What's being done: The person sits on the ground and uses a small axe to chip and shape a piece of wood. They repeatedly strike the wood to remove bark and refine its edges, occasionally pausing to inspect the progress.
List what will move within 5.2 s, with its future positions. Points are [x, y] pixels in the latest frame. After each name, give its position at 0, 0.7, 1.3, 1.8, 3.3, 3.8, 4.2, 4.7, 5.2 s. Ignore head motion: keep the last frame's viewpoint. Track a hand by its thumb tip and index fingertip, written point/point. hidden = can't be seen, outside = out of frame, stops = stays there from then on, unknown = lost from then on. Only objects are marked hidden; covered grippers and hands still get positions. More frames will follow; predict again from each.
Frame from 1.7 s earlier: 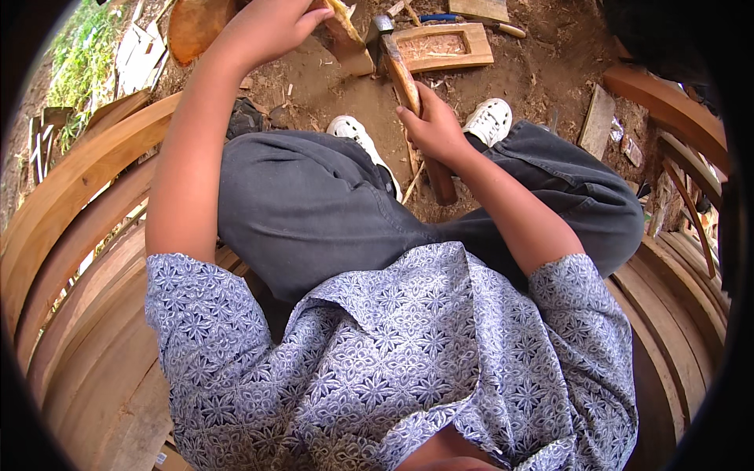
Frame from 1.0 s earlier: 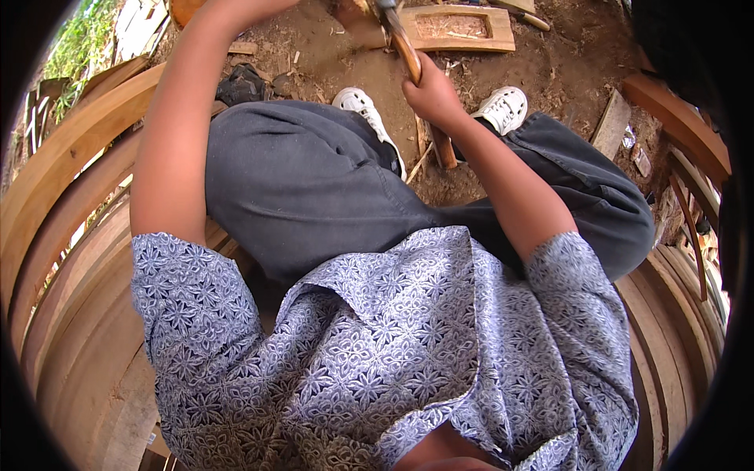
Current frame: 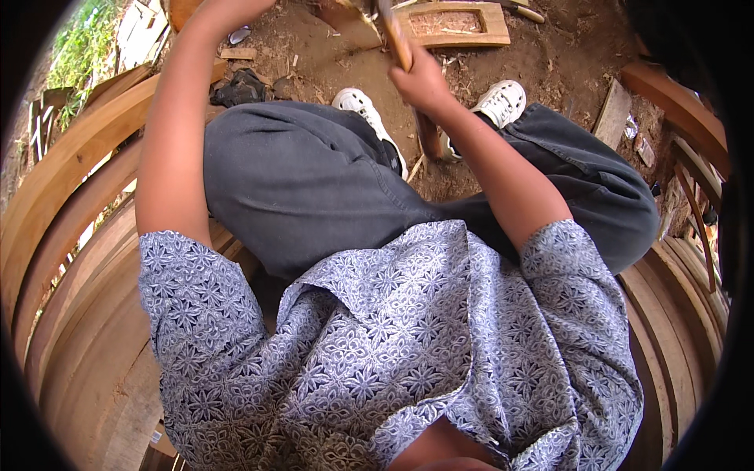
small axe with wooden handle: [405, 61] [414, 61] [410, 59] [410, 47] [411, 65] [419, 34] [419, 86] [403, 39] [402, 22]
piece of wood with bark: [353, 24] [346, 28] [358, 32] [354, 31] [349, 28] [345, 27] [343, 23] [341, 17] [329, 4]
right hand: [390, 64]/[396, 38] [401, 70]/[403, 50] [393, 62]/[402, 31] [393, 56]/[398, 41] [400, 75]/[400, 53] [402, 40]/[404, 33] [408, 91]/[409, 73] [384, 48]/[385, 23] [383, 45]/[384, 14]

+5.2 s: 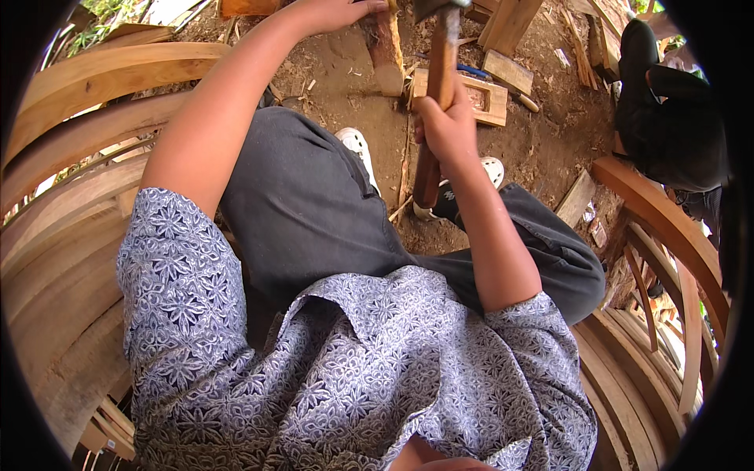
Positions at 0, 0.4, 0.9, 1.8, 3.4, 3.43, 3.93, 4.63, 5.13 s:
small axe with wooden handle: [438, 88] [436, 102] [455, 83] [461, 95] [460, 92] [463, 88] [475, 82] [502, 77] [481, 89]
piece of wood with bark: [384, 47] [385, 50] [389, 44] [388, 45] [390, 47] [390, 46] [393, 48] [399, 48] [394, 51]
left hand: [384, 6]/outside [386, 6]/outside [383, 8]/outside [383, 13]/outside [387, 14]/[364, 0] [387, 15]/[365, 0] [394, 20]/[373, 3] [406, 24]/[382, 7] [403, 29]/[379, 10]
right hand: [417, 103]/[425, 75] [418, 115]/[422, 103] [430, 95]/[439, 55] [438, 99]/[450, 77] [431, 99]/[446, 59] [433, 98]/[450, 55] [443, 96]/[462, 45] [467, 84]/[484, 48] [455, 102]/[473, 54]

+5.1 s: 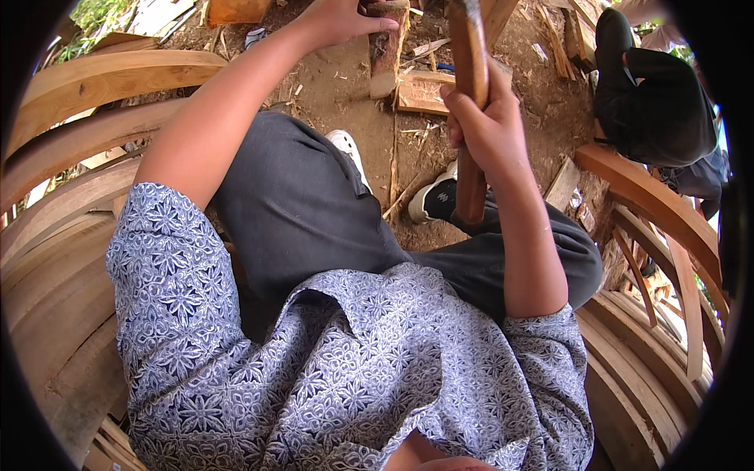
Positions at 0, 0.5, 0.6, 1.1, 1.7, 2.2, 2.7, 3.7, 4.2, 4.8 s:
small axe with wooden handle: [471, 80] [479, 75] [487, 62] [461, 85] [465, 77] [460, 80] [455, 78] [446, 82] [448, 87] [432, 93]
left hand: [394, 28]/[371, 12] [396, 31]/[374, 14] [396, 31]/[375, 14] [390, 24]/[371, 10] [380, 9]/[371, 9] [381, 8]/[369, 8] [372, 4]/[364, 6] [363, 2]/[361, 4] [355, 4]/[352, 5] [350, 4]/[349, 6]
right hand: [448, 92]/[462, 49] [451, 86]/[467, 34] [449, 83]/[466, 34] [433, 87]/[442, 73] [445, 89]/[457, 44] [440, 96]/[452, 51] [430, 87]/[438, 62] [427, 88]/[435, 54] [428, 100]/[426, 71] [421, 107]/[423, 78]

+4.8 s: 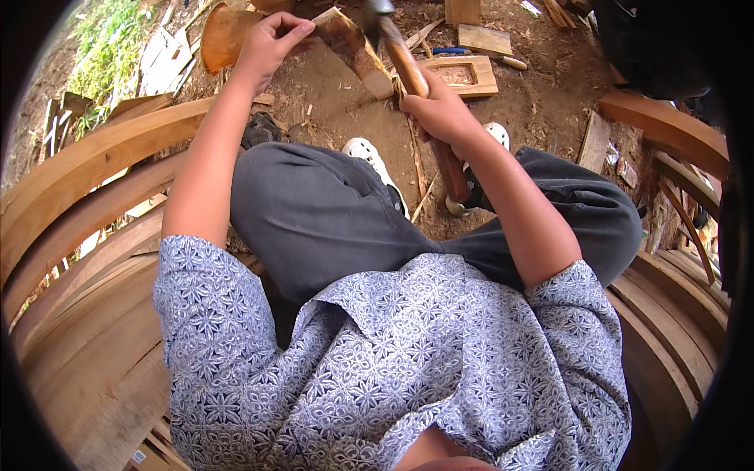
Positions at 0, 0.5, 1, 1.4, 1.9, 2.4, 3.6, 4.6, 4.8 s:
small axe with wooden handle: [415, 82] [429, 58] [434, 54] [426, 88] [422, 92] [407, 84] [450, 79] [448, 44] [432, 54]
piece of wood with bark: [353, 51] [356, 53] [356, 55] [355, 54] [350, 54] [341, 55] [372, 61] [366, 52] [365, 56]
left hand: [311, 25]/[312, 26] [306, 26]/[306, 26] [313, 29]/[313, 29] [309, 31]/[307, 31] [298, 36]/[298, 32] [289, 35]/[293, 30] [351, 46]/[327, 35] [341, 48]/[319, 40] [339, 50]/[317, 42]
right hand: [406, 100]/[403, 70] [402, 79]/[403, 44] [401, 73]/[401, 38] [412, 103]/[410, 80] [410, 111]/[405, 82] [395, 104]/[386, 66] [419, 64]/[426, 50] [409, 27]/[417, 3] [406, 45]/[409, 21]

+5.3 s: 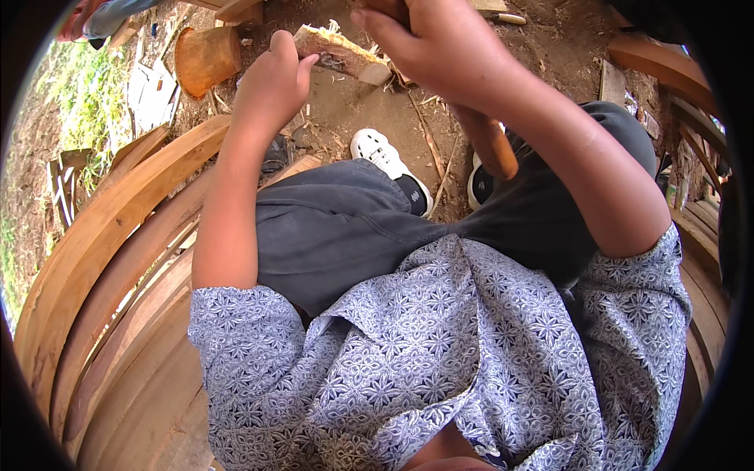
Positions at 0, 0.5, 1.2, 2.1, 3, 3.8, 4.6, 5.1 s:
small axe with wooden handle: [430, 47] [401, 54] [409, 54] [451, 87] [415, 73] [439, 88] [450, 95] [442, 89]
left hand: [313, 56]/[287, 54] [309, 55]/[284, 53] [312, 52]/[283, 55] [306, 62]/[284, 54] [307, 58]/[285, 49] [306, 53]/[281, 49] [306, 55]/[283, 43] [298, 59]/[278, 47]
right hand: [367, 20]/outside [377, 48]/[365, 19] [381, 52]/[373, 23] [379, 39]/[374, 13] [373, 51]/[367, 26] [365, 31]/[359, 4] [375, 34]/[369, 11] [374, 49]/[369, 27]

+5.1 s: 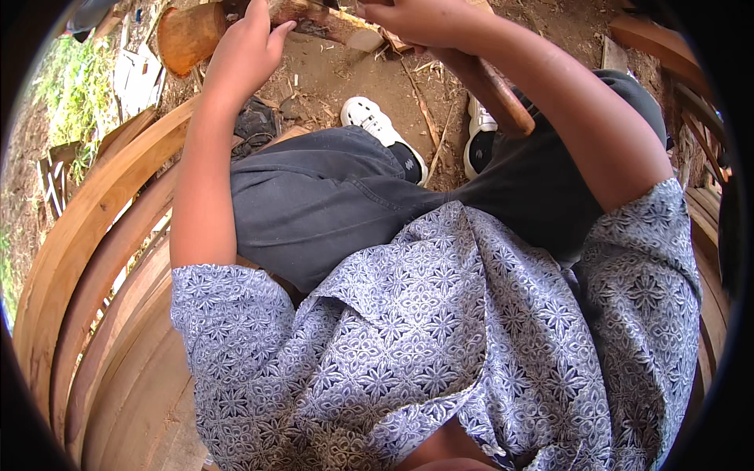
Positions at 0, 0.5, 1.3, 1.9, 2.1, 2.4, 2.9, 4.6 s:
small axe with wooden handle: [442, 47] [448, 56] [439, 65] [450, 65] [460, 61] [451, 57] [426, 32] [421, 43]
left hand: [286, 18]/[265, 7] [292, 12]/[271, 0] [282, 24]/[256, 9] [287, 17]/[265, 2] [284, 18]/[262, 6] [284, 18]/[263, 6] [278, 18]/[258, 0] [263, 13]/[243, 9]
right hand: [368, 4]/outside outside [361, 7]/outside outside [363, 5]/outside [377, 5]/outside outside [383, 31]/[389, 9]

